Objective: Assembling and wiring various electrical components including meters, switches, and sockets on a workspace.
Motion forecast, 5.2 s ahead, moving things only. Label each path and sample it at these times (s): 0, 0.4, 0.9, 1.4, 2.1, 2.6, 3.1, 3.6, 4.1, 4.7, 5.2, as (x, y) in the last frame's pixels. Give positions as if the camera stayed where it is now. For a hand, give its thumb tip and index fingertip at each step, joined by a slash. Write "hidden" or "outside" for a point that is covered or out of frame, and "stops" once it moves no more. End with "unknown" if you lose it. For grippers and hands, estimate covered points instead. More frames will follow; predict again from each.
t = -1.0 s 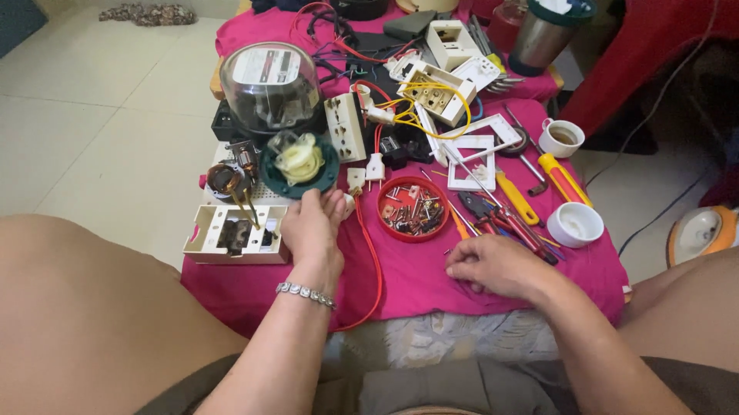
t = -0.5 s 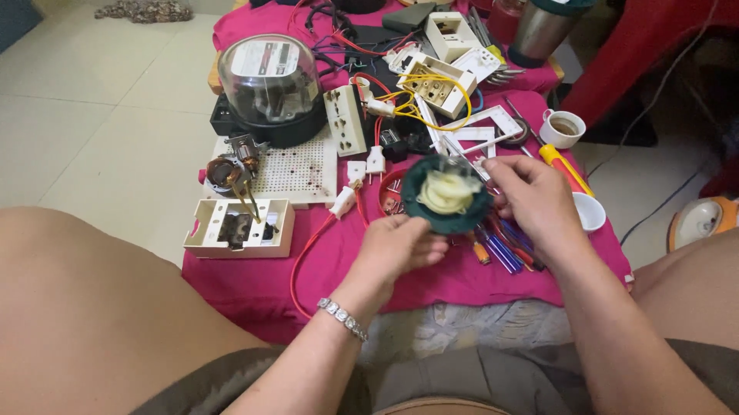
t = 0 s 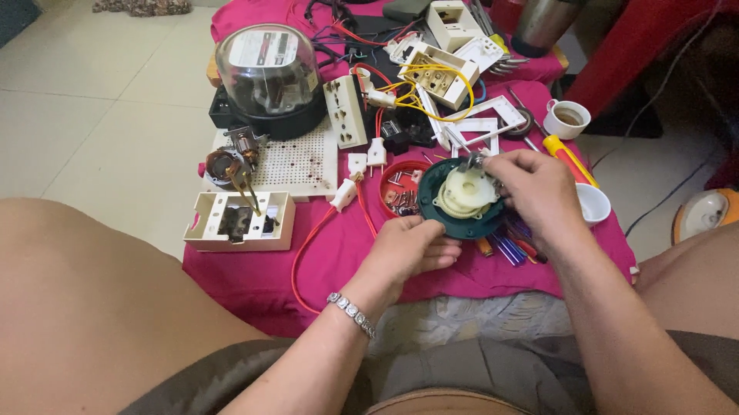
dark green round base with cream gear mechanism: (461, 197) (462, 199) (462, 199) (463, 198) (462, 197) (462, 199) (462, 199) (463, 197) (442, 173) (429, 164) (457, 149)
left hand: (442, 228)/(445, 233) (442, 228)/(447, 233) (443, 229)/(448, 233) (445, 230)/(450, 232) (444, 230)/(450, 232) (445, 231)/(451, 235) (446, 228)/(451, 233) (445, 226)/(449, 232) (428, 207)/(435, 211) (416, 200)/(423, 200) (418, 189)/(423, 198)
right hand: (487, 165)/(488, 167) (483, 175)/(486, 172) (471, 192)/(478, 172) (471, 190)/(481, 173) (474, 188)/(478, 170) (480, 173)/(488, 158) (464, 186)/(473, 166) (476, 172)/(480, 159) (485, 168)/(492, 163) (467, 173)/(460, 165) (495, 164)/(493, 160)

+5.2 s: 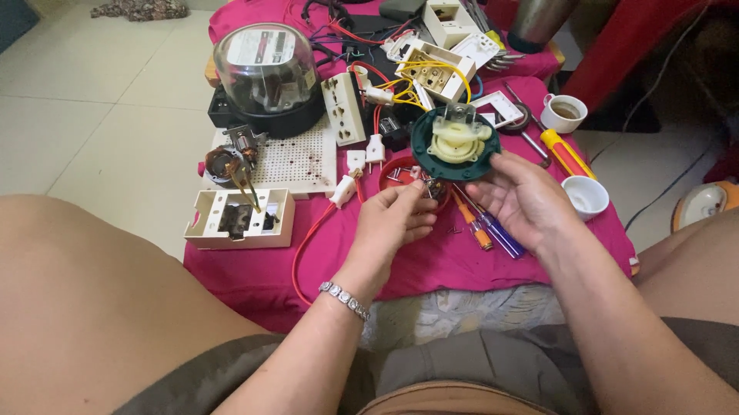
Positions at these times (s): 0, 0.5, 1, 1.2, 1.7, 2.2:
dark green round base with cream gear mechanism: (455, 143) (425, 156) (325, 137) (308, 141) (309, 146) (307, 147)
left hand: (417, 183)/(422, 192) (405, 186)/(400, 171) (325, 167)/(313, 156) (313, 164)/(298, 155) (317, 164)/(297, 164) (327, 164)/(297, 183)
right hand: (493, 157)/(491, 153) (463, 166)/(456, 160) (461, 165)/(455, 158) (462, 167)/(454, 158) stops

